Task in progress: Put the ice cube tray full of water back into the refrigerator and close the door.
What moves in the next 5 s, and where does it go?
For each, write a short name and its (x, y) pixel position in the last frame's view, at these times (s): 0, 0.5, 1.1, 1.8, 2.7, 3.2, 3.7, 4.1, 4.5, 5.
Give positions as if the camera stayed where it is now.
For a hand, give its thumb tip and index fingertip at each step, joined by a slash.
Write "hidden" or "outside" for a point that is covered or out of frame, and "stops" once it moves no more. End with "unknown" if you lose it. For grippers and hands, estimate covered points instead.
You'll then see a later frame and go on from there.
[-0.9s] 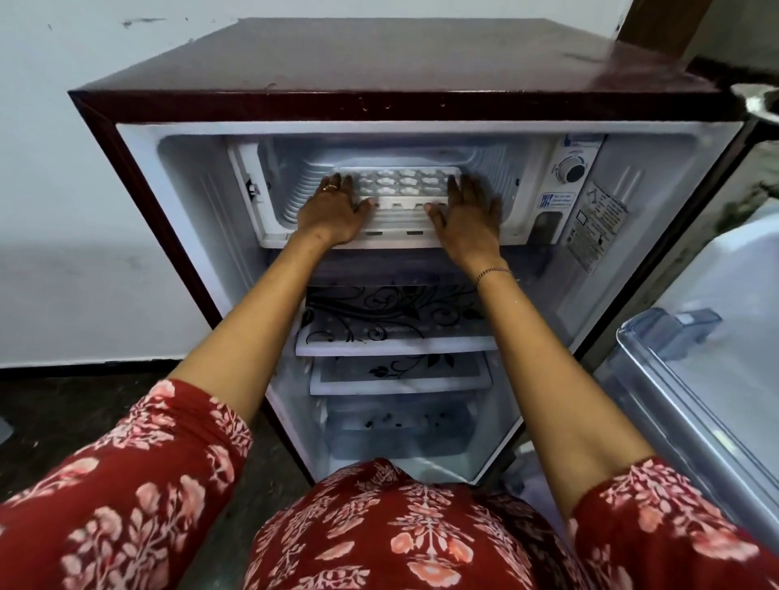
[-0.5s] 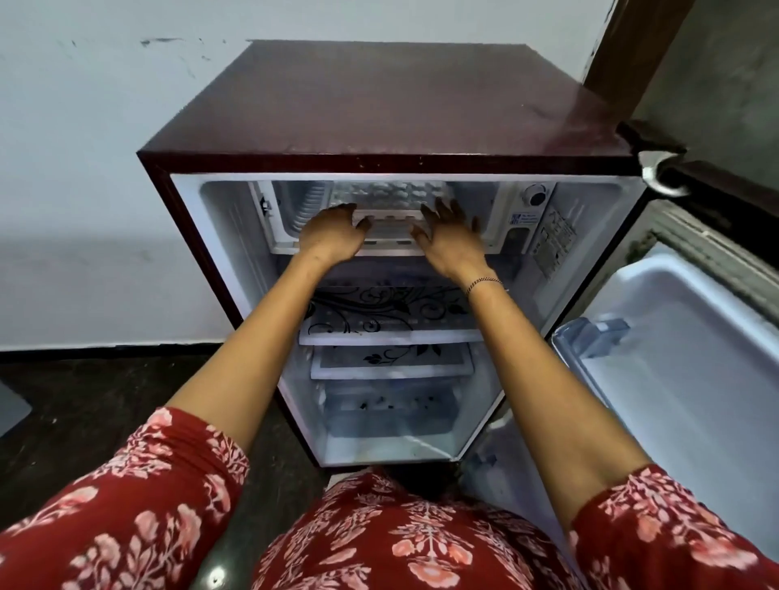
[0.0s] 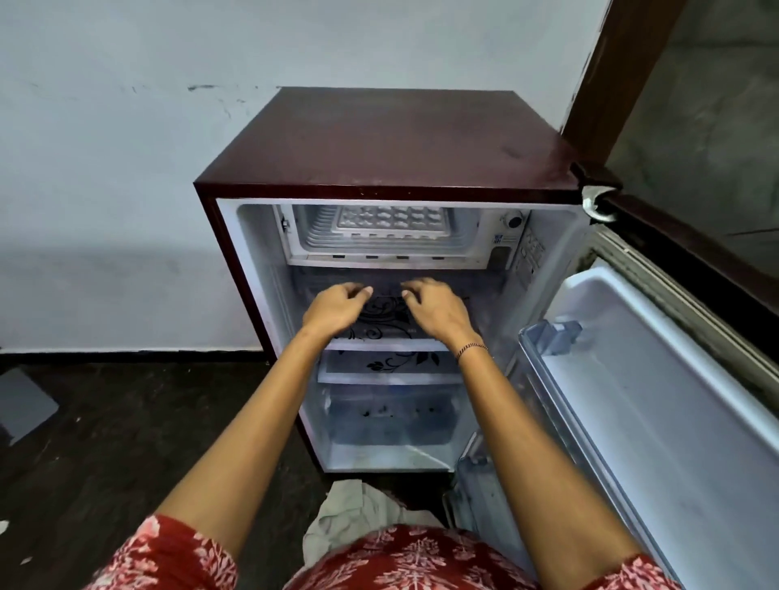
maroon refrigerator door: (633, 401) (633, 401) (633, 401) outside hidden outside (417, 586) (401, 469) (401, 381) (395, 331)
left hand: (371, 286)/(364, 286) (375, 379)/(368, 369) outside unknown
right hand: (406, 288)/(403, 283) (420, 388)/(415, 372) outside unknown

